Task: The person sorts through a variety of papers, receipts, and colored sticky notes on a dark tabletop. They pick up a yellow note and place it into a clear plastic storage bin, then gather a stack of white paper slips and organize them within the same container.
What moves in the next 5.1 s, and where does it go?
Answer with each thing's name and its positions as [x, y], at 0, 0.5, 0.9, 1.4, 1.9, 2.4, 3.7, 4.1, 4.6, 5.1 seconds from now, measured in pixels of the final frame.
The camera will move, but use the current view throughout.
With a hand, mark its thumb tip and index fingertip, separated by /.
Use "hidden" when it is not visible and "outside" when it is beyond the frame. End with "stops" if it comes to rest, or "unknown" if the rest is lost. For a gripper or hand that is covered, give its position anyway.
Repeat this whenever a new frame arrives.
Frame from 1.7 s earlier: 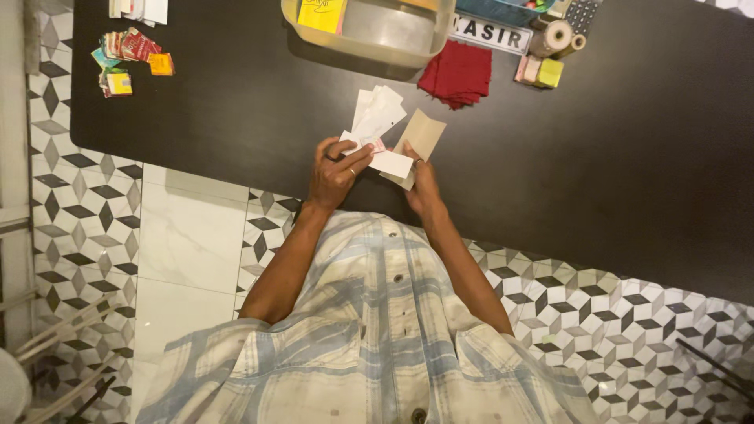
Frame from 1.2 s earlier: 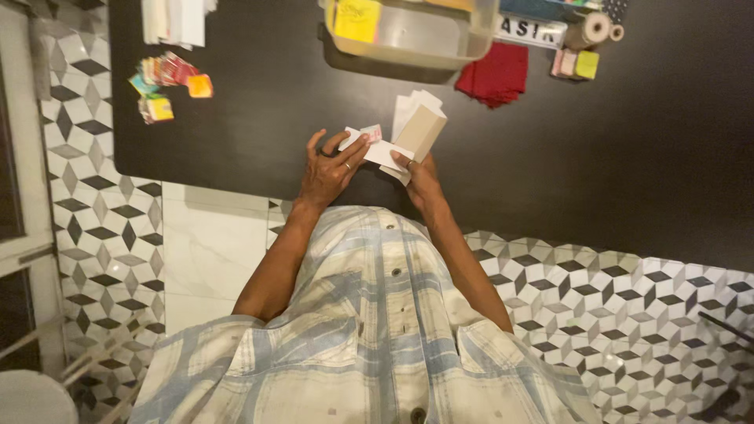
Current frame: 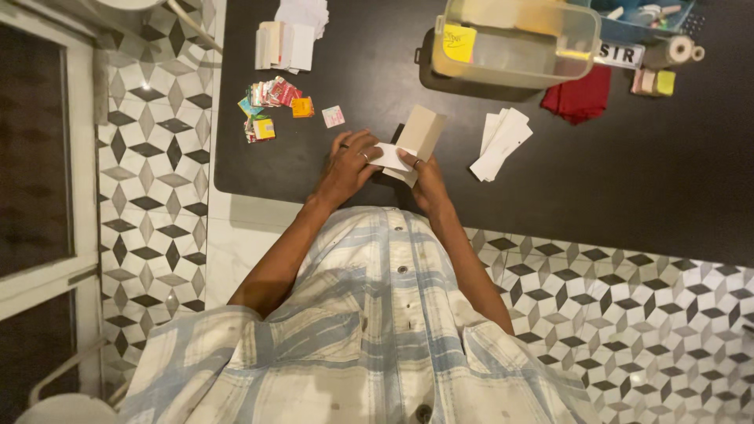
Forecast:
folded tan cardboard piece: [417, 139] [431, 153] [477, 160] [517, 161] [517, 167] [527, 163] [533, 157] [535, 158] [520, 155] hidden
white and tan card strip: [386, 155] [380, 141] [418, 147] [501, 166] [504, 168] [521, 163] [523, 159] [523, 162] [514, 152] hidden
black Seasons card with white back: hidden hidden hidden hidden [510, 131] [473, 142] [492, 160] [498, 159] [504, 166] [516, 167]
left hand: [378, 168]/[381, 151] [393, 155]/[370, 128] [435, 156]/[415, 131] [500, 164]/[493, 161] [512, 166]/[494, 165] [465, 165]/[452, 139] [480, 158]/[485, 141] [498, 165]/[475, 124] [500, 174]/[487, 161] [471, 150]/[453, 144]
right hand: [402, 152]/[401, 145] [421, 158]/[418, 153] [491, 155]/[459, 156] [511, 167]/[503, 156] [506, 172]/[500, 160] [522, 155]/[509, 157] [502, 171]/[504, 151] [514, 161]/[503, 149] [507, 160]/[493, 167] [519, 156]/[499, 164]

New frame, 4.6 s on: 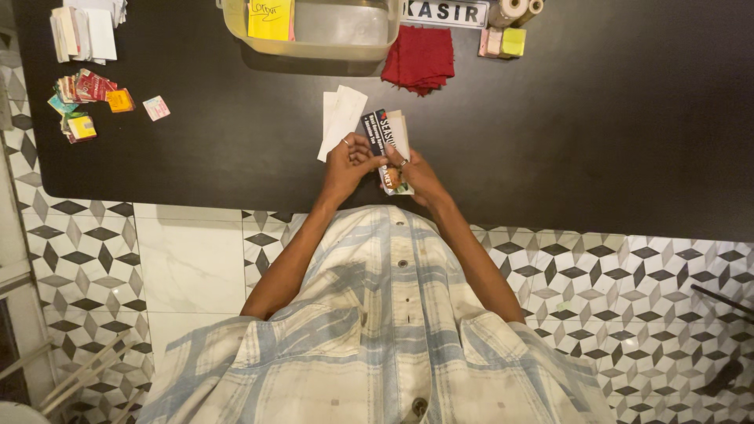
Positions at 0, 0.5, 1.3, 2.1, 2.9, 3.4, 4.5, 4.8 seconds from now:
black Seasons card with white back: [385, 152] [397, 152] [406, 156] [409, 152] [413, 149] [408, 151] hidden hidden
black Seasons card with white back: [343, 120] [343, 120] [345, 123] [369, 121] [375, 148] [387, 154] [404, 157] [407, 151]
green Seasons card with white back: hidden hidden hidden hidden hidden [351, 124] [357, 129] [382, 145]
left hand: [383, 160]/[371, 148] [354, 138]/[336, 132] [334, 138]/[324, 135] [360, 142]/[360, 139] [367, 148]/[357, 123] [376, 151]/[372, 144] [350, 145]/[345, 138] [359, 142]/[365, 134]
right hand: [388, 145]/[381, 153] [400, 141]/[384, 150] [393, 146]/[387, 152] [396, 144]/[384, 139] [397, 141]/[387, 133] [404, 138]/[387, 151] [390, 149]/[384, 149] [400, 140]/[388, 142]

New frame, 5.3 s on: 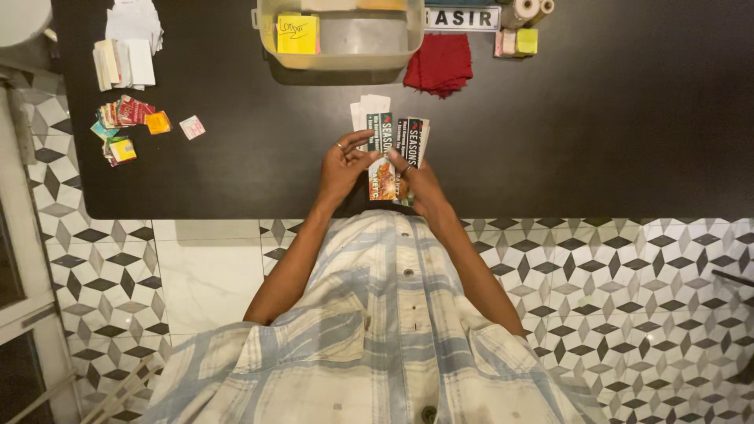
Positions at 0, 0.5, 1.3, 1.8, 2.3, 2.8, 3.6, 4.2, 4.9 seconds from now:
green Seasons card with white back: [381, 157] [391, 159] [411, 163] [413, 156] [409, 155] hidden hidden hidden hidden
maroon Seasons card with white back: hidden hidden [378, 140] [386, 158] [387, 157] [395, 160] [405, 165] [410, 157] [405, 158]
left hand: [374, 155]/[370, 133] [371, 147]/[364, 136] [372, 159]/[365, 153] [369, 147]/[376, 140] [379, 155]/[378, 135] [374, 145]/[369, 133] [367, 152]/[359, 144] [370, 152]/[365, 147] [374, 143]/[371, 136]

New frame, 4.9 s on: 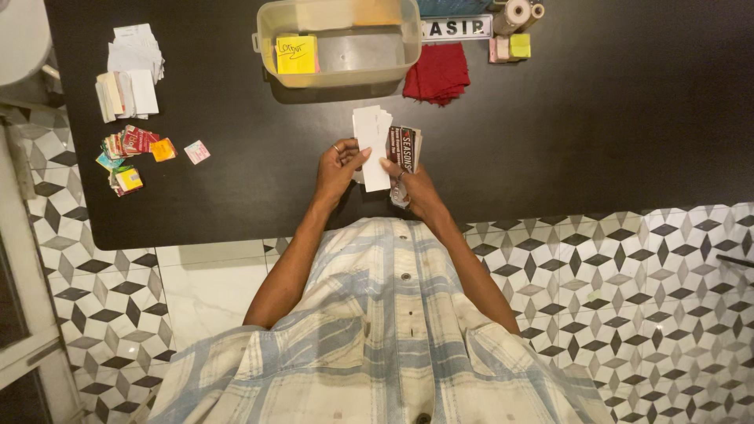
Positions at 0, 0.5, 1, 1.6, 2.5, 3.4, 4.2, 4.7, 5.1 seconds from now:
green Seasons card with white back: [373, 151] [369, 155] [383, 158] [398, 163] [403, 167] [401, 168] [403, 166] [410, 158] hidden
maroon Seasons card with white back: hidden hidden hidden [374, 147] [372, 149] [363, 140] [383, 151] [394, 158] [400, 165]
left hand: [368, 152]/[365, 145] [362, 154]/[362, 146] [371, 162]/[375, 154] [370, 163]/[354, 152] [363, 161]/[355, 159] [353, 142]/[358, 141] [375, 165]/[370, 152] [379, 162]/[378, 155] [372, 165]/[352, 149]
right hand: [383, 163]/[385, 165] [395, 152]/[390, 153] [402, 149]/[383, 158] [392, 159]/[384, 149] [390, 162]/[386, 156] [387, 161]/[384, 164] [407, 143]/[387, 164] [392, 153]/[383, 158] [391, 156]/[385, 150]

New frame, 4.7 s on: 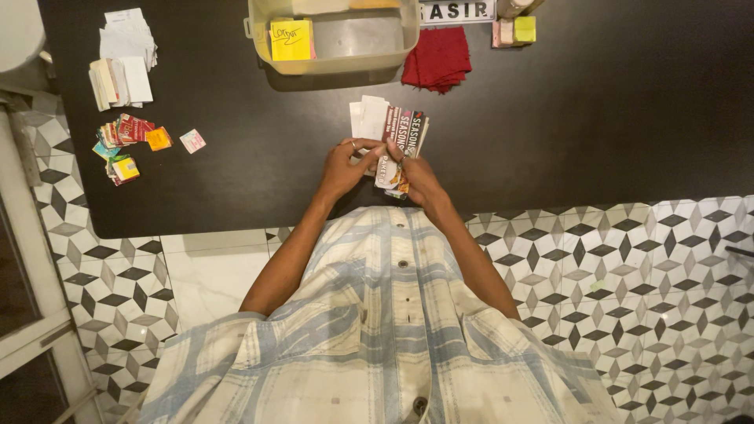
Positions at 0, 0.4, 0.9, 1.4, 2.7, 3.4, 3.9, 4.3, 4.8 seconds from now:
maroon Seasons card with white back: [395, 148] [401, 155] [403, 157] [404, 157] [411, 150] [405, 155] [399, 139] hidden hidden
black Seasons card with white back: hidden [369, 135] [370, 136] [367, 133] [378, 137] [354, 127] [383, 155] [402, 156] [402, 157]
left hand: [380, 152]/[379, 145] [373, 155]/[352, 139] [363, 157]/[352, 150] [355, 148]/[347, 142] [369, 145]/[365, 131] [345, 124]/[334, 119] [376, 144]/[364, 136] [371, 154]/[348, 137] [363, 156]/[351, 145]

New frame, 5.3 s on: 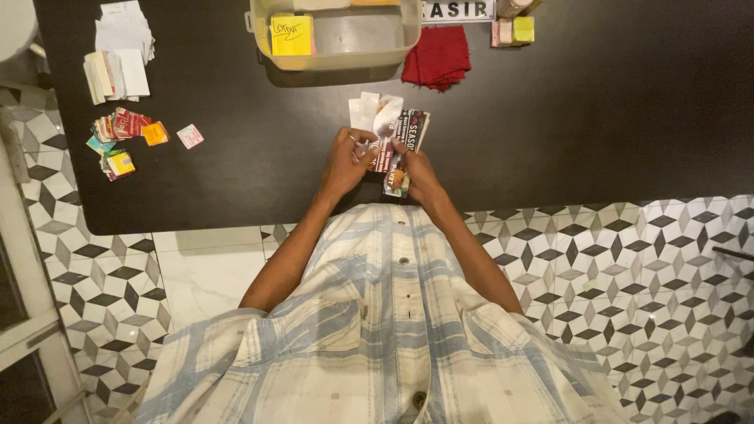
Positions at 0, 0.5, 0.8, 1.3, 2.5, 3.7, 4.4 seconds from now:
maroon Seasons card with white back: [383, 134] [377, 139] [364, 126] [347, 128] [401, 161] [401, 158] [394, 156]
left hand: [378, 149]/[371, 139] [360, 146]/[357, 136] [352, 127]/[336, 110] [343, 128]/[316, 113] [363, 162]/[347, 140] [355, 164]/[345, 136] [365, 172]/[357, 148]
right hand: [395, 141]/[389, 145] [397, 138]/[391, 145] [394, 142]/[394, 139] [418, 127]/[399, 136] [390, 151]/[386, 143] [391, 153]/[387, 140] [381, 150]/[380, 146]

